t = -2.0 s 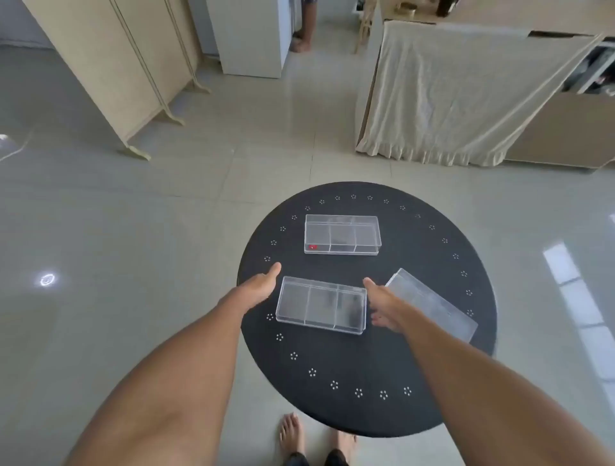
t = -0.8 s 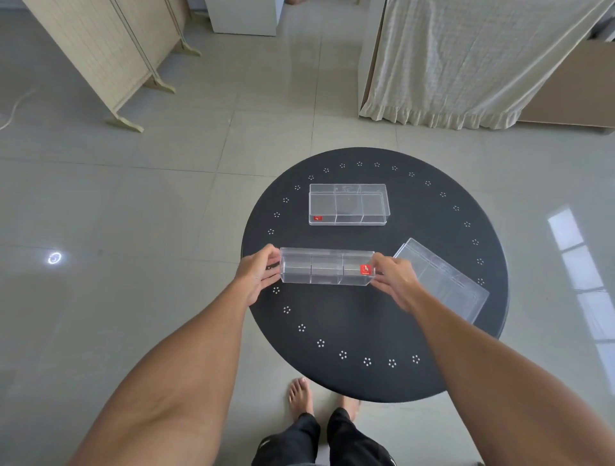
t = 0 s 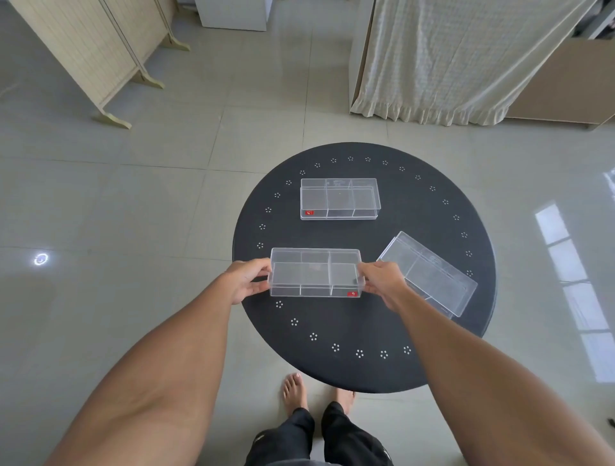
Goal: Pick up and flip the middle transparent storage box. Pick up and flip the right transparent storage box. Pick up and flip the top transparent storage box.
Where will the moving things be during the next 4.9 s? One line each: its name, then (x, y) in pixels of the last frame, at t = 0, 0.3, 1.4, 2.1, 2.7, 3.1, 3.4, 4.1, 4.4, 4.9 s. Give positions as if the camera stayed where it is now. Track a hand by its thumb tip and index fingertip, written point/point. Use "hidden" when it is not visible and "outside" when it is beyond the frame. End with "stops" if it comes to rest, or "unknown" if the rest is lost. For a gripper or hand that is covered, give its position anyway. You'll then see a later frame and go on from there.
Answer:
clear plastic compartment box: (315, 272) (316, 279) (322, 288) stops
clear plastic compartment box: (428, 274) (428, 274) (425, 273) (437, 260) (431, 266) (429, 274) (417, 269) stops
left hand: (270, 272)/(272, 270) (273, 277)/(270, 277) (406, 224)/(387, 237) (405, 226)/(399, 234) (397, 232)/(388, 246) (391, 252)/(390, 252) (391, 236)/(384, 240) (297, 197)/(293, 208) (300, 185)/(294, 200) (307, 172)/(304, 197)
right hand: (359, 274)/(355, 277) (360, 288)/(355, 287) (477, 278)/(454, 303) (484, 271)/(472, 275) (481, 270)/(467, 288) (474, 296)/(461, 293) (494, 287)/(480, 301) (390, 198)/(388, 210) (382, 184)/(381, 208) (372, 180)/(372, 202)

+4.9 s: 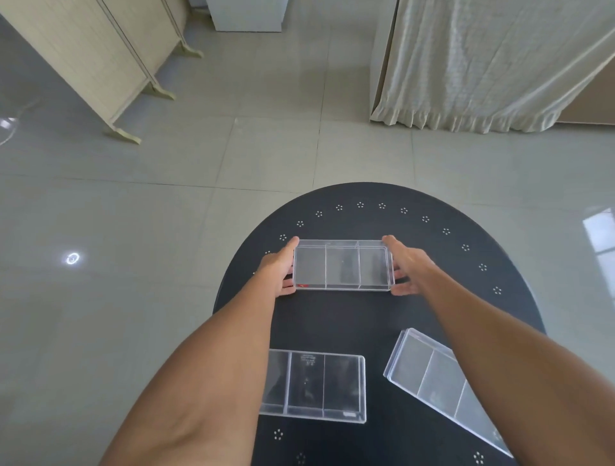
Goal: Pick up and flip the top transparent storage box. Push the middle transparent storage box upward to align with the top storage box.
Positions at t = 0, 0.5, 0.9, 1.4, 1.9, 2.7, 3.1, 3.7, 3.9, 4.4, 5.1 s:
clear plastic compartment box: (307, 385) (307, 385) (307, 385) (307, 385) (307, 385) (307, 385) (307, 385) (307, 385) (307, 385) (307, 365) (292, 314)
clear plastic compartment box: (343, 265) (342, 271) (342, 282) (341, 285) (340, 289) (300, 247) stops
left hand: (300, 237)/(298, 261) (298, 250)/(295, 263) (294, 258)/(292, 269) (289, 287)/(291, 284) (282, 275)/(291, 284) (246, 230)/(263, 236) (243, 229)/(246, 232) (225, 294)/(229, 300) (223, 333)/(230, 342) (244, 362)/(257, 374) (232, 303)/(244, 305)
right hand: (384, 242)/(386, 267) (389, 250)/(387, 269) (398, 265)/(393, 280) (395, 285)/(391, 291) (397, 277)/(387, 289) (350, 236)/(344, 247) (355, 234)/(347, 247) (369, 300)/(367, 312) (372, 329)/(370, 338) (367, 372)/(353, 369) (347, 317)/(339, 322)

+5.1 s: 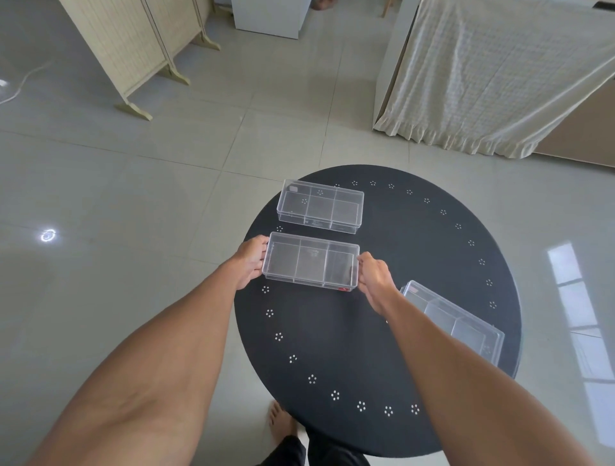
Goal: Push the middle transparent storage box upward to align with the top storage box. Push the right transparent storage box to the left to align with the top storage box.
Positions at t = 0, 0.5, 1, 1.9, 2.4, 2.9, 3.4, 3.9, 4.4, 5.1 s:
clear plastic compartment box: (311, 261) (314, 243) stops
clear plastic compartment box: (455, 323) (455, 323) (455, 323) (455, 323) (455, 323) (455, 323) (455, 323) (455, 323) (446, 327) (329, 308)
left hand: (266, 240)/(276, 244) (273, 221)/(281, 227) (273, 220)/(282, 226) (275, 218)/(285, 223) (276, 218)/(286, 225) (272, 215)/(270, 224) (281, 249)/(278, 266) (392, 278)/(383, 293) (405, 280)/(397, 299) (276, 277)/(284, 295)
right hand: (361, 264)/(354, 268) (362, 245)/(356, 253) (362, 246)/(365, 251) (361, 245)/(363, 251) (359, 240)/(351, 253) (363, 239)/(361, 253) (407, 263)/(396, 272) (532, 341)/(515, 348) (503, 348)/(475, 348) (388, 305)/(370, 315)

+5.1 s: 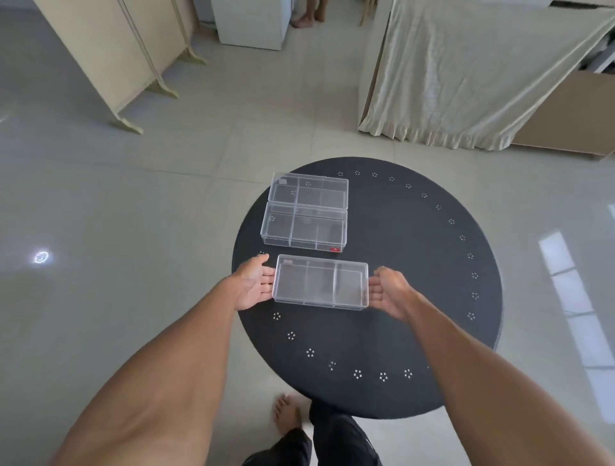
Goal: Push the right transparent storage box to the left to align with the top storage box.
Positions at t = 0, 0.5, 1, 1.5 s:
clear plastic compartment box: (321, 282) (300, 269) stops
left hand: (270, 258)/(279, 277) (252, 245)/(260, 262) (255, 248)/(263, 261) (255, 247)/(266, 257)
right hand: (376, 279)/(360, 289) (354, 269)/(337, 274) (354, 265)/(344, 273) (354, 264)/(348, 274)

